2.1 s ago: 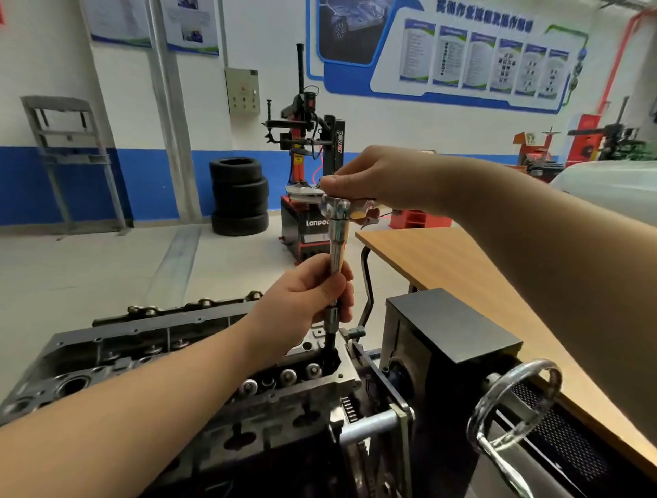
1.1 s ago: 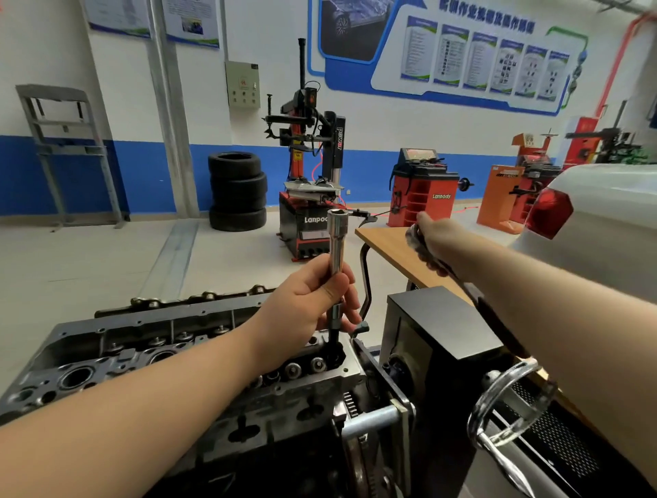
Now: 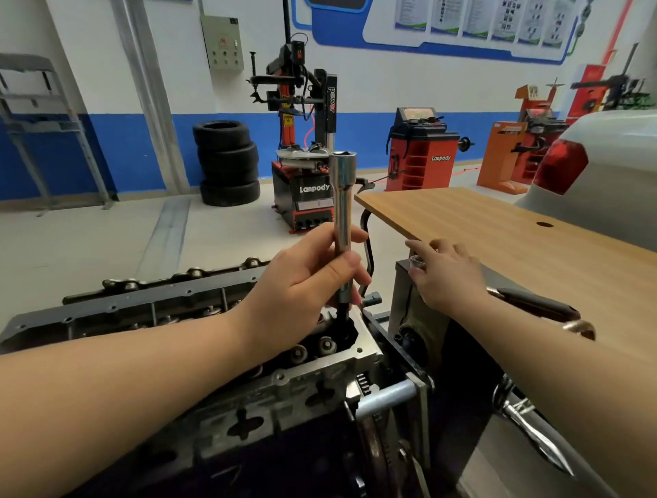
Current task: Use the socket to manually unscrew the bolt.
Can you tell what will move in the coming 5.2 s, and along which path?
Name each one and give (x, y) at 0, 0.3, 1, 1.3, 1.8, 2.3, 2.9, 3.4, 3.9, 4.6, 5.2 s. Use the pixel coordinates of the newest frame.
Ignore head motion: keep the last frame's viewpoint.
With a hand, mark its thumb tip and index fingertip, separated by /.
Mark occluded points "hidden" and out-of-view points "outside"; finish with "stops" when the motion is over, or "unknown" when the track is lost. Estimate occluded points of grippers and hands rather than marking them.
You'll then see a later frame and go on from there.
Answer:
left hand: (351, 255)/(366, 241) (341, 247)/(362, 241) (356, 182)/(373, 163) (363, 198)/(366, 187) (348, 244)/(363, 219) (351, 283)/(369, 265) (356, 291)/(345, 264) (351, 289)/(349, 262) (344, 289)/(349, 267) (351, 294)/(348, 265) (353, 287)/(350, 267)
right hand: (412, 260)/(409, 238) (362, 244)/(351, 240) (340, 285)/(327, 263) (326, 280)/(340, 275) (355, 245)/(353, 247) (337, 203)/(352, 208) (333, 216)/(341, 206) (325, 224)/(332, 218) (339, 216)/(335, 189) (329, 223)/(347, 216) (332, 223)/(341, 229)

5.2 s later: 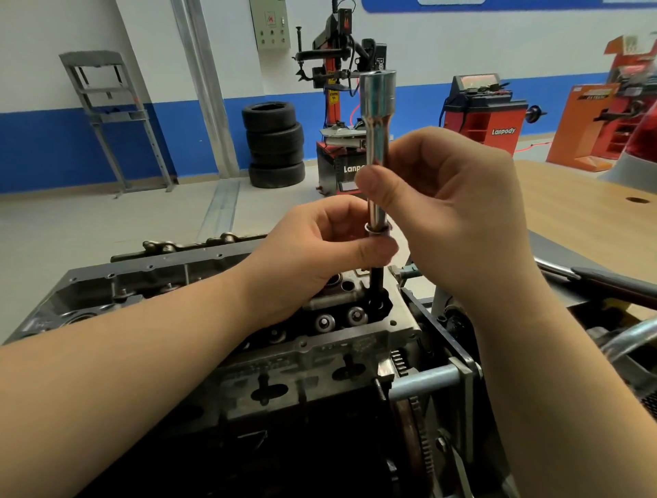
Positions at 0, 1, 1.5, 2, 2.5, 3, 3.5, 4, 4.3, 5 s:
chrome socket extension with black bit: (377, 185) (386, 181) (382, 179) (384, 179) (379, 177) (378, 176) (388, 176) (378, 175) stops
left hand: (388, 250)/(386, 230) (390, 263)/(390, 231) (390, 257)/(383, 229) (393, 260)/(383, 230) (394, 259)/(383, 226) (385, 255)/(374, 224) (388, 256)/(383, 225) (389, 263)/(383, 219) (377, 255)/(392, 230) (388, 250)/(383, 218)
right hand: (363, 171)/(374, 179) (367, 178)/(374, 154) (371, 175)/(378, 161) (358, 175)/(377, 169) (354, 173)/(387, 177) (359, 173)/(372, 167) (363, 170)/(373, 165) (359, 171)/(374, 126) (390, 167)/(385, 114) (364, 171)/(369, 145)

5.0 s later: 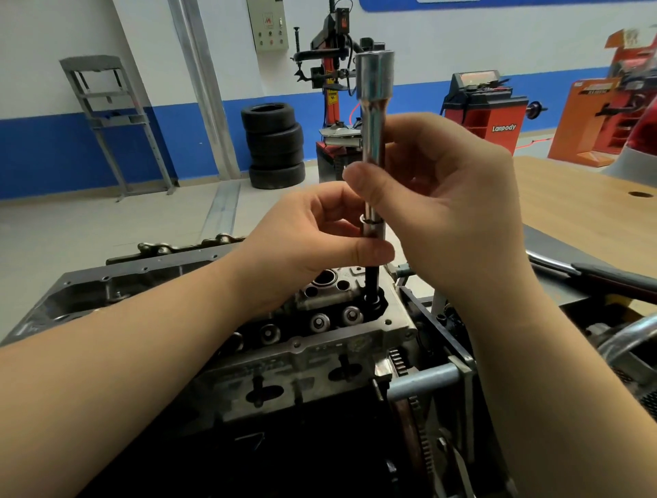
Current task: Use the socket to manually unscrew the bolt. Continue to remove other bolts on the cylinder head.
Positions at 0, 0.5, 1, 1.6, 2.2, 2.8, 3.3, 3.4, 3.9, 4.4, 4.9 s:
ratchet wrench with dark grip: (572, 270) (572, 270) (572, 270) (572, 270) (572, 270) (572, 270) (566, 258) (521, 253) hidden hidden hidden
chrome socket extension with black bit: (374, 169) (370, 169) (371, 169) (376, 167) (367, 148) (325, 139) (321, 173) (324, 186) (244, 132) (179, 124) (178, 125)
left hand: (382, 249)/(378, 216) (381, 239)/(380, 220) (375, 236)/(380, 218) (372, 236)/(380, 214) (365, 222)/(371, 195) (325, 186)/(334, 162) (320, 190)/(318, 191) (324, 199)/(321, 200) (270, 139)/(281, 133) (198, 146)/(204, 130) (189, 141)/(194, 102)
right hand: (356, 168)/(360, 141) (360, 169)/(357, 138) (369, 158)/(379, 110) (376, 159)/(383, 105) (364, 151)/(381, 100) (466, 200)/(457, 188) (486, 249)/(492, 246) (483, 241)/(487, 248) (371, 42)/(390, 129) outside/(295, 70) outside/(298, 92)

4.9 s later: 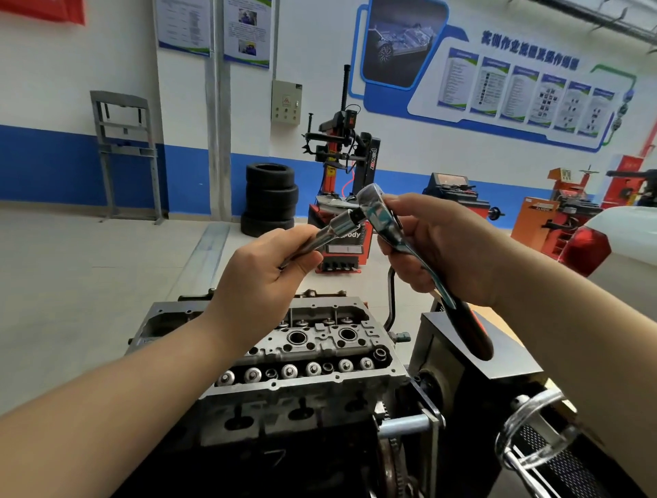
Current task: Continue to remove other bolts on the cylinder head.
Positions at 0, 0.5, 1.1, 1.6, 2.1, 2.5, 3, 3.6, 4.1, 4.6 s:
ratchet wrench with dark grip: (426, 269) (440, 276) (430, 248) (422, 257) (392, 248) (390, 239) (427, 264) (426, 263) (431, 267) (430, 258)
chrome socket extension with black bit: (310, 244) (326, 240) (360, 305) (351, 305) (342, 304) stops
left hand: (314, 253)/(321, 235) (329, 246)/(346, 234) (321, 325)/(322, 300) (320, 332)/(315, 320) (320, 334)/(318, 319) (346, 286)/(361, 272) (356, 279)/(356, 290) (359, 278)/(364, 285) (364, 278)/(370, 293) (364, 269)/(369, 284)
right hand: (379, 204)/(386, 255) (376, 183)/(367, 231) (367, 234)/(382, 245) (347, 234)/(363, 244) (334, 241)/(343, 244) (327, 222)/(351, 224) (324, 224)/(354, 238) (313, 220)/(341, 231) (322, 212)/(357, 235) (328, 209)/(355, 238)

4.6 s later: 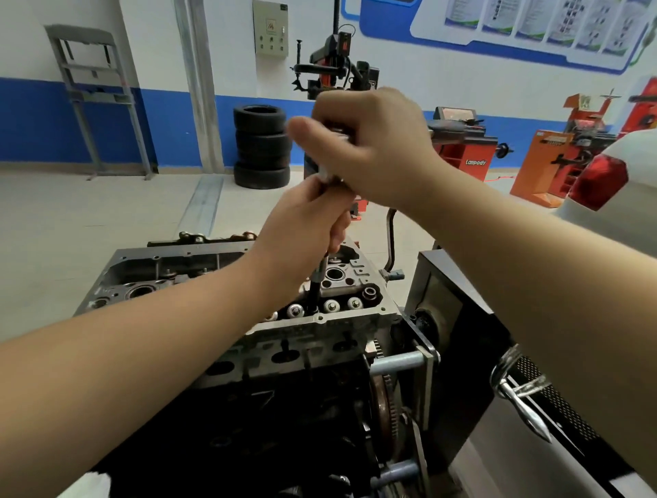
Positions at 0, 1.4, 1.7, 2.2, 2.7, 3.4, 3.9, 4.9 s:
ratchet wrench with dark grip: (411, 133) (450, 188) (427, 231) (497, 274) (500, 276) (491, 277) stops
chrome socket extension with black bit: (321, 238) (324, 224) (321, 224) (321, 223) (315, 221) (317, 219) (318, 220) (324, 234)
left hand: (344, 194)/(350, 212) (339, 196)/(342, 193) (339, 193)/(341, 190) (330, 209)/(339, 219) (314, 220)/(329, 232) (320, 235)/(327, 230) (317, 182)/(326, 151) (322, 265)/(337, 245)
right hand: (290, 113)/(330, 154) (384, 111)/(377, 143) (412, 242)/(398, 223) (434, 259)/(421, 245) (442, 259)/(434, 240) (335, 247)/(329, 242) (298, 264)/(317, 262) (306, 142)/(332, 176)

